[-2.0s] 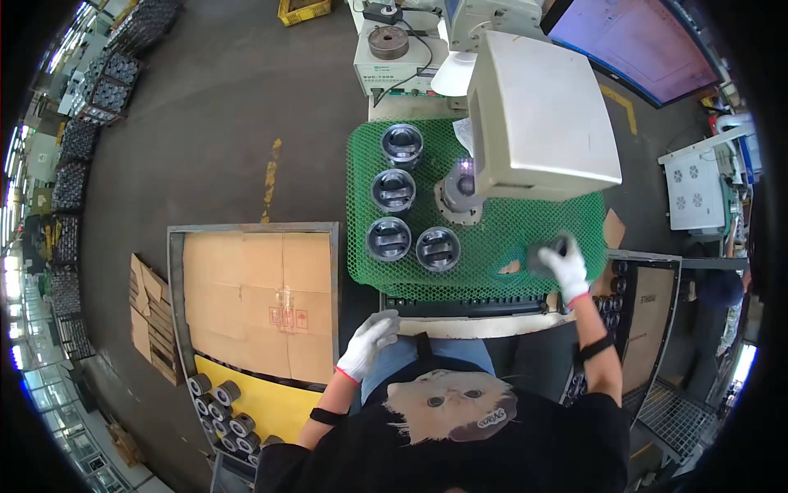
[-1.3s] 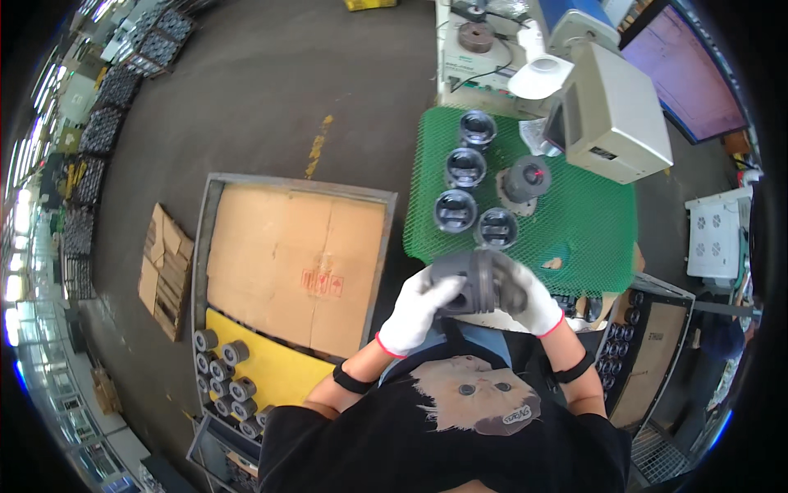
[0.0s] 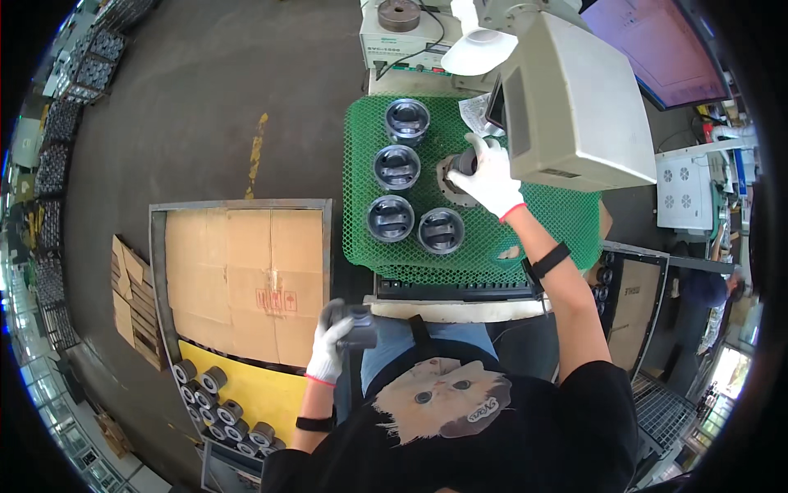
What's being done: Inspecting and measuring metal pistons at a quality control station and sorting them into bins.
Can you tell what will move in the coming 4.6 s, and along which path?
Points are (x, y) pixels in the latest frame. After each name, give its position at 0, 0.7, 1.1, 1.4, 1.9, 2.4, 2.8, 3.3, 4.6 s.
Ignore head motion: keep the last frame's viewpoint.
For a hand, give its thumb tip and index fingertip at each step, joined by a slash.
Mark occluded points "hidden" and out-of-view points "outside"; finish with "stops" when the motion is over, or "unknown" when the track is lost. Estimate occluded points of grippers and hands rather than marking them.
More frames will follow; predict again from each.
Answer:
gray metal piston: (353, 327) (345, 353) (359, 322) (385, 307) (410, 325) (430, 312) (438, 288) (435, 282) (582, 368)
gray metal piston: (441, 230) (441, 230) (441, 230) (441, 230) (441, 230) (441, 230) (441, 230) (441, 228) (606, 362)
left hand: (352, 319)/(343, 297) (340, 346)/(335, 328) (342, 305)/(359, 295) (383, 283)/(399, 288) (390, 284)/(415, 293) (407, 280)/(427, 283) (414, 257)/(437, 257) (417, 256)/(438, 257) (552, 321)/(541, 318)
right hand: (452, 175)/(469, 138) (445, 169)/(449, 145) (458, 211)/(469, 185) (458, 300)/(473, 277) (432, 328)/(434, 299) (441, 310)/(444, 295) (449, 290)/(452, 256) (442, 272)/(435, 239) (590, 367)/(594, 361)

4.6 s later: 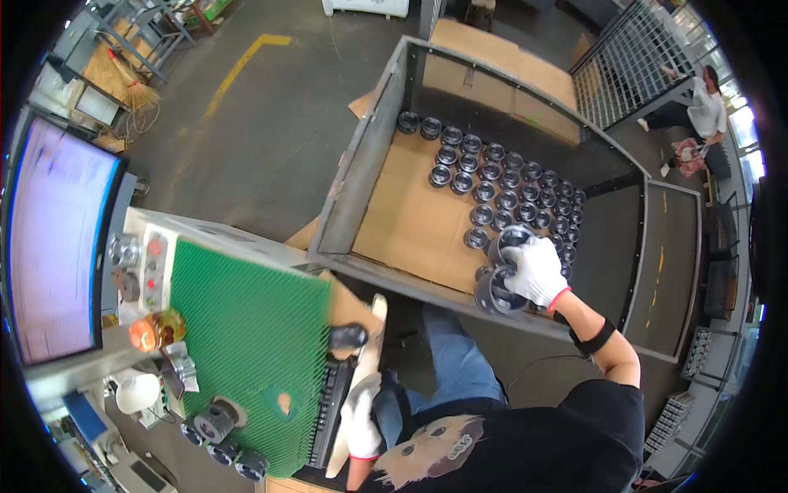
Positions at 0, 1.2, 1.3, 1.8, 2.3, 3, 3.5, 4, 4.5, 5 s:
gray metal piston: (500, 291) (481, 230) stops
gray metal piston: (512, 245) (453, 217) (455, 219) stops
gray metal piston: (214, 422) (214, 422) (214, 422) (214, 422) (214, 422) (219, 416) (268, 468) (292, 478) (297, 455) (298, 461)
left hand: (365, 390)/(372, 377) (445, 398)/(440, 397) (450, 397)/(441, 394) (441, 407)/(439, 404) (378, 458)/(378, 451) (335, 485)/(334, 475) (277, 470)/(279, 444) (276, 474)/(273, 463) (310, 460)/(324, 441) (302, 452)/(312, 431)
right hand: (508, 272)/(506, 255) (449, 246)/(451, 232) (450, 246)/(451, 234) (452, 254)/(451, 244) (418, 238)/(407, 224) (231, 417)/(195, 399) (277, 472)/(235, 469) (264, 452)/(274, 451) (312, 469)/(302, 461) (285, 465)/(265, 461)

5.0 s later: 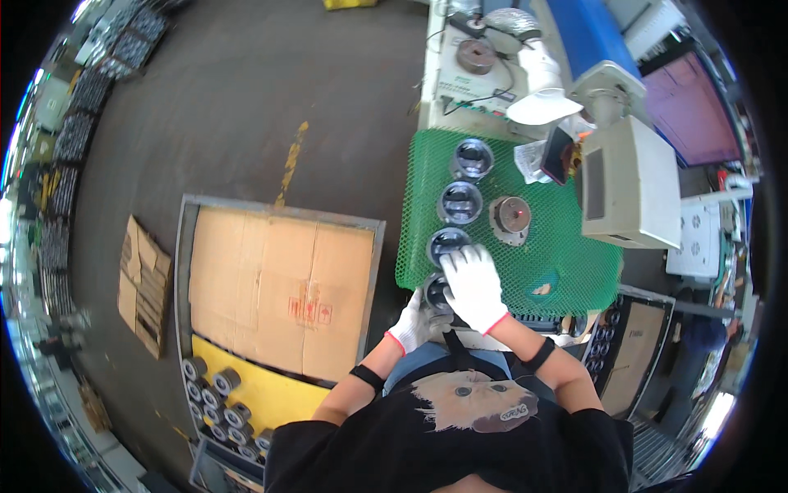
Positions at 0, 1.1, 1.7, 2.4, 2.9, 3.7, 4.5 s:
gray metal piston: (440, 296) (508, 408) (542, 472) (590, 442) (561, 364) (554, 354) (561, 350)
gray metal piston: (448, 246) (540, 401) (555, 466) (591, 441) (548, 370) (532, 362) (525, 360)
gray metal piston: (459, 203) hidden (502, 349) (613, 377) (568, 332) (548, 320) (530, 298)
gray metal piston: (473, 160) hidden (534, 341) (638, 375) (590, 333) (567, 322) (553, 304)
left hand: (419, 285)/(446, 291) (455, 180)/(459, 168) (512, 342)/(518, 320) (622, 373)/(629, 370) (574, 329)/(579, 330) (555, 316)/(558, 318) (540, 302)/(540, 304)
right hand: (447, 287)/(446, 260) (514, 406)/(522, 399) (539, 467)/(543, 465) (582, 440)/(585, 439) (544, 364)/(542, 368) (537, 348)/(528, 357) (523, 353)/(518, 357)

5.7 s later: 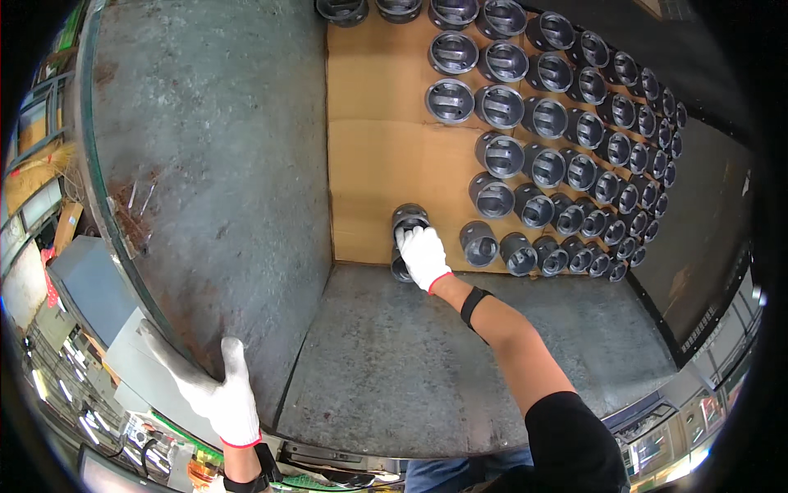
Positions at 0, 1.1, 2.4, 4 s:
gray metal piston: (479, 243) (479, 243) (479, 248) (562, 377)
gray metal piston: (405, 263) (442, 189) (441, 201) (441, 201)
gray metal piston: (410, 223) (449, 155) stops
right hand: (409, 244)/(408, 232) (435, 222)/(436, 193) (457, 275)/(469, 248) (579, 402)/(594, 376)

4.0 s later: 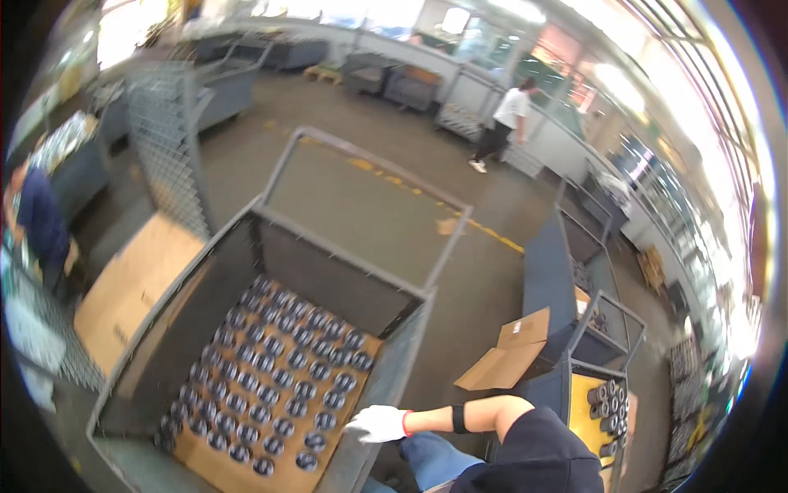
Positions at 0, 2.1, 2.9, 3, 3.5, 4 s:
stained plain cardboard sheet: hidden hidden hidden hidden outside (680, 428)
left hand: outside (571, 425)/(566, 418) (581, 428)/(577, 420) (581, 429)/(577, 421) (590, 409)/(586, 405) (602, 419)/(589, 428)
right hand: (367, 440)/(351, 427) (560, 484)/outside outside outside unknown

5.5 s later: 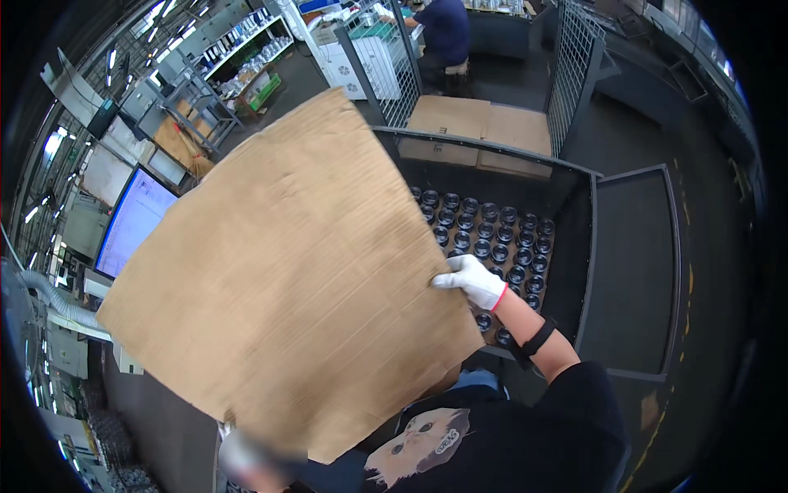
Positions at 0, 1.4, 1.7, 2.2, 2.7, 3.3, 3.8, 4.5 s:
taped cardboard sheet with red print: hidden (305, 311) (355, 332) (362, 358) (367, 384) (384, 386) (437, 276) (488, 330)
stained plain cardboard sheet: (293, 281) (491, 266) (497, 276) (496, 269) (499, 263) stops
left hand: (228, 424)/(220, 403) (237, 377)/(231, 382) (269, 351)/(263, 355) (266, 370)/(258, 374) (272, 410)/(264, 413) (295, 431)/(287, 430) (367, 313)/(356, 303) (389, 322)/(386, 318)
right hand: (431, 283)/(427, 276) (536, 284)/(539, 288) (543, 295)/(550, 299) (536, 295)/(552, 288) (438, 315)/(434, 311) (435, 311)/(432, 303) (515, 299)/(511, 297) (534, 354)/(536, 355)

